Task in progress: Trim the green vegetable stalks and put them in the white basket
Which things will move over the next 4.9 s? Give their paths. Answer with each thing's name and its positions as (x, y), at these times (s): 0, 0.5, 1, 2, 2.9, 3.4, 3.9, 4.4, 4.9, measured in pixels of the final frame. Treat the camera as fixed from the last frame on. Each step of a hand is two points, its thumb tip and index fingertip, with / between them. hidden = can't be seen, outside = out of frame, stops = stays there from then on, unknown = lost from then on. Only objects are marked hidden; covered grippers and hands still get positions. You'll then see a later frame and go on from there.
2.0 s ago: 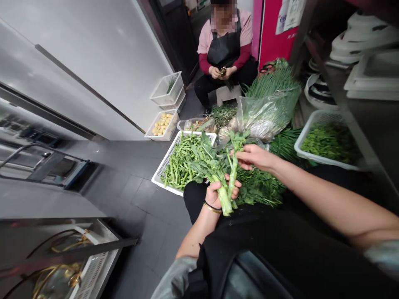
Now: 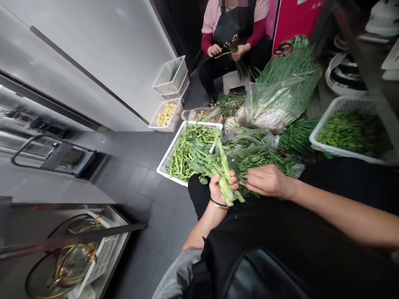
bunch of leafy green stalks: (215, 169) (220, 173) (223, 171) (221, 173) (169, 150) (218, 154) (227, 163) (227, 164) (218, 165)
single green stalk with floret: (223, 158) (239, 162) (247, 160) (239, 159) hidden hidden hidden hidden hidden
left hand: (220, 178)/(226, 176) (222, 181)/(234, 182) (230, 183)/(240, 181) (239, 179)/(235, 175) (180, 155)/(178, 155) (228, 163)/(231, 160) (242, 167)/(236, 165) (241, 170)/(238, 168) (226, 165)/(229, 167)
right hand: (247, 183)/(256, 184) (240, 158)/(232, 157) (250, 152)/(249, 153) (246, 149)/(253, 157) unknown

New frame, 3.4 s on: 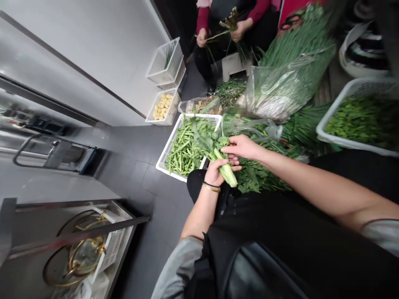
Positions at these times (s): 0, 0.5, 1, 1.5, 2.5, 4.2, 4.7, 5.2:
bunch of leafy green stalks: (215, 152) (225, 161) (225, 162) (216, 163) (169, 145) (224, 162) (225, 161) (226, 164)
left hand: (226, 161)/(229, 157) (242, 165)/(235, 163) (241, 168)/(237, 166) (224, 163)/(227, 165) (185, 146)/(183, 147) (237, 168)/(228, 160) (231, 163)/(228, 157) (234, 168)/(235, 164)
right hand: (222, 151)/(228, 153) (238, 151)/(244, 152) (241, 150)/(251, 155) (265, 180)/(275, 177) (268, 173)/(268, 164) (241, 143)/(243, 152) (237, 150)/(247, 157) (239, 141)/(239, 148)

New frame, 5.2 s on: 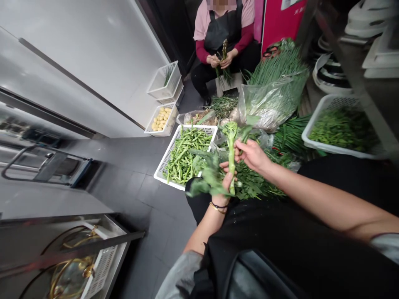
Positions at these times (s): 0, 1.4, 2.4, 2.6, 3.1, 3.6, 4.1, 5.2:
bunch of leafy green stalks: (221, 168) (218, 168) (186, 158) (180, 156) (226, 157) (222, 161) (229, 165) (217, 165)
left hand: (229, 170)/(230, 168) (219, 167)/(224, 177) unknown
right hand: (232, 146)/(233, 153) (261, 182)/(262, 182) (302, 136)/(317, 123) (256, 153)/(256, 147) (237, 152)/(243, 156) (235, 172)/(239, 171) (237, 166)/(238, 172) (258, 195)/(263, 191)

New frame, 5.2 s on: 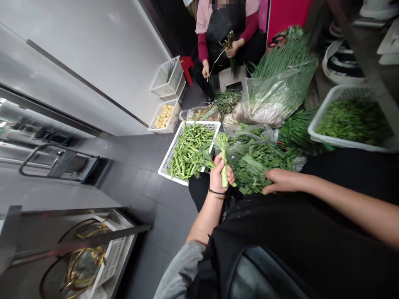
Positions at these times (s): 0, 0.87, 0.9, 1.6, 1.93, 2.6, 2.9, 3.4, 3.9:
bunch of leafy green stalks: (219, 159) (232, 161) (232, 160) (193, 154) (177, 158) (230, 152) (232, 151) (237, 155) (234, 157)
left hand: (225, 160)/(228, 154) (241, 162)/(237, 159) (241, 163)/(236, 158) (202, 150)/(198, 148) (185, 145)/(187, 147) (225, 148)/(234, 150) (235, 153)/(232, 149) (235, 154)/(239, 153) (237, 156)/(236, 157)
right hand: (261, 190)/(266, 186) (232, 150)/(240, 151) (232, 150)/(239, 152) (292, 125)/(299, 132) (271, 139)/(271, 134) (238, 155)/(242, 162) (231, 150)/(237, 154) (240, 152)/(241, 152) (232, 149)/(241, 153)

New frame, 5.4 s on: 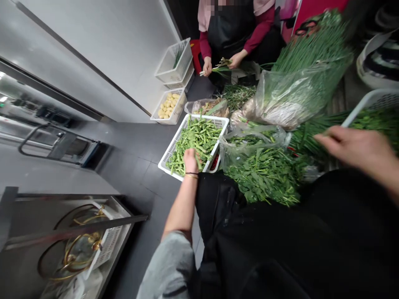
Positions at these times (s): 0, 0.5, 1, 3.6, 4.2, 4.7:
bunch of leafy green stalks: hidden hidden hidden (249, 131) (240, 147) (243, 167)
left hand: (195, 149)/(198, 151) (190, 154)/(181, 152) (234, 150)/(239, 138) (250, 148)/(234, 123) (225, 160)/(257, 153) (237, 172)/(272, 162)
right hand: (301, 146)/(312, 151) (266, 134)/(265, 132) (249, 155)/(248, 156) (260, 123)/(252, 124) (232, 142)/(230, 143) (231, 162)/(228, 157)

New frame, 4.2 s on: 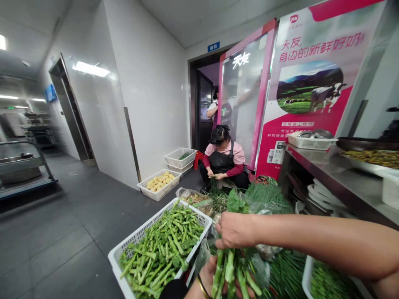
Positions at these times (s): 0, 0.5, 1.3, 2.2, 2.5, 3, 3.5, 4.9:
bunch of leafy green stalks: (232, 253) (235, 280) (222, 257) (215, 260) (213, 265) (212, 263) (212, 269) (216, 269)
left hand: (219, 264)/(246, 270) (230, 283)/(259, 286) (228, 265)/(233, 267) (219, 278)/(226, 274) (217, 281)/(225, 271) (218, 283)/(226, 274) (212, 273)/(222, 270) outside/(230, 288)
right hand: (227, 245)/(225, 245) (226, 266)/(223, 260) (239, 254)/(238, 250) (229, 272)/(233, 265) (234, 254)/(237, 262) outside (234, 292)/(226, 288) (245, 296)/(244, 282)

